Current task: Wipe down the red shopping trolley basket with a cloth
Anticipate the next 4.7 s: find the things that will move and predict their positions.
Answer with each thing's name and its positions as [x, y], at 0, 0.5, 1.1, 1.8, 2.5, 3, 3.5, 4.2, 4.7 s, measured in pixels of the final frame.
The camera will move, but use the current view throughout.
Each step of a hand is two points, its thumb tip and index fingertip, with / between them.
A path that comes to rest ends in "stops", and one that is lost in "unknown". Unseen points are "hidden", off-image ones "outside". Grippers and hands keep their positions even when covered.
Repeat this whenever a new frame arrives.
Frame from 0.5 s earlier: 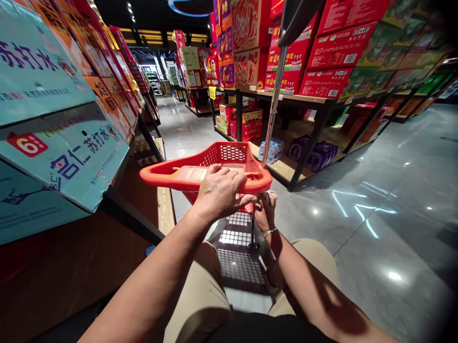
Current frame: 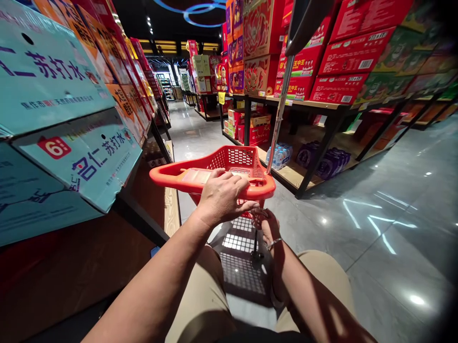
red shopping trolley: [223, 176] [224, 177] [228, 180] [228, 184] [243, 189] [242, 191] [237, 192] [235, 176] [235, 176]
off-white cleaning cloth: hidden [274, 198] [268, 170] [265, 173] [263, 176] [242, 180] [248, 171] [252, 204] [252, 200]
left hand: [256, 202]/[244, 189] [248, 202]/[233, 192] [258, 201]/[249, 198] [242, 202]/[238, 198] [229, 189]/[221, 188] [224, 183]/[215, 186] [221, 187]/[218, 180] [232, 213]/[236, 193] [251, 204]/[249, 186]

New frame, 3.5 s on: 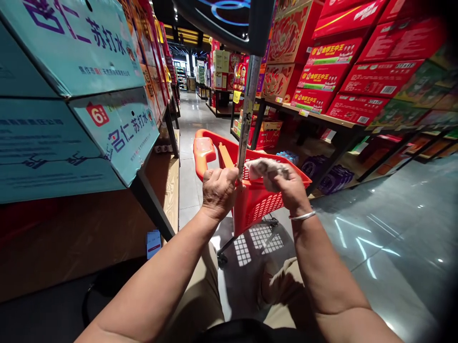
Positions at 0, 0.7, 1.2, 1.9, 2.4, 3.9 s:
red shopping trolley: [252, 189] [252, 174] [252, 174] [259, 178] [251, 181] [250, 183]
off-white cleaning cloth: [266, 171] [266, 202] [268, 198] [259, 175] [278, 185] [257, 180]
left hand: [239, 181]/[237, 174] [248, 207]/[257, 188] [266, 201]/[264, 185] [255, 190]/[266, 175] [241, 184]/[237, 178] [237, 183]/[237, 184]
right hand: [270, 173]/[270, 168] [272, 204]/[270, 198] [264, 221]/[275, 184] [256, 187]/[256, 168] [281, 190]/[274, 178] [257, 190]/[253, 173]

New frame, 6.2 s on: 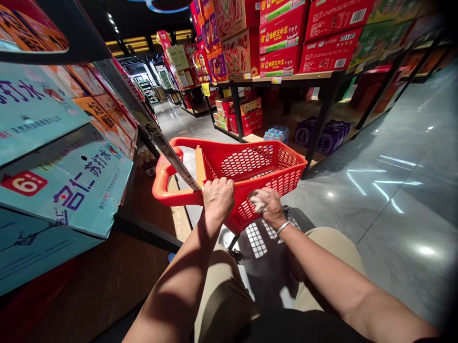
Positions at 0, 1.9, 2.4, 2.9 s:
off-white cleaning cloth: [258, 202] hidden hidden [239, 215]

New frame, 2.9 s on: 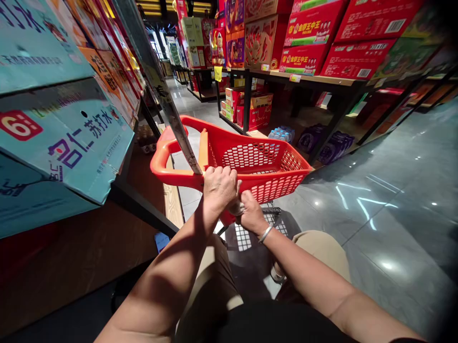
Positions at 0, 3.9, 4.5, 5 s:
off-white cleaning cloth: [240, 205] [287, 170] [278, 186] [303, 182]
left hand: [241, 179]/[233, 178] [233, 172]/[233, 177] [260, 186]/[262, 175] [258, 183]/[259, 176]
right hand: [232, 206]/[232, 200] [287, 175]/[281, 172] [281, 193]/[272, 183] [301, 189]/[304, 179]

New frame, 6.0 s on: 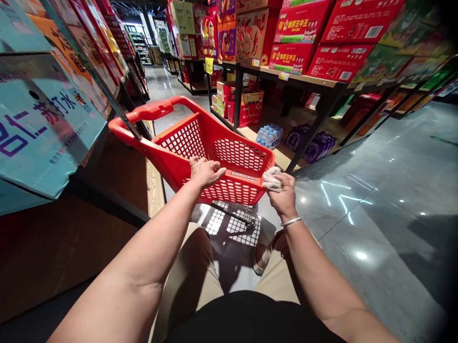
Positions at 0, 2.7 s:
red shopping trolley: [208, 160] [197, 162]
off-white cleaning cloth: [272, 179] [250, 164]
left hand: [225, 169]/[217, 176] [234, 202]/[225, 198]
right hand: [264, 188]/[271, 180] [258, 172]/[252, 171]

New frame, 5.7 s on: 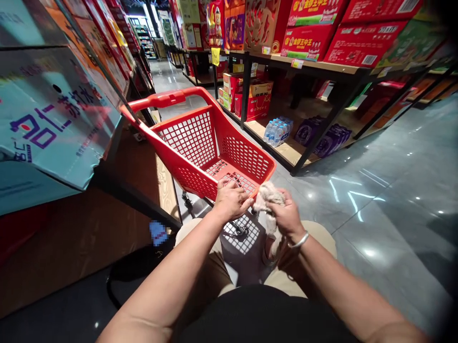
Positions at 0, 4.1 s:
red shopping trolley: [211, 157] [230, 164]
left hand: [253, 199]/[246, 204] [247, 225]/[234, 224]

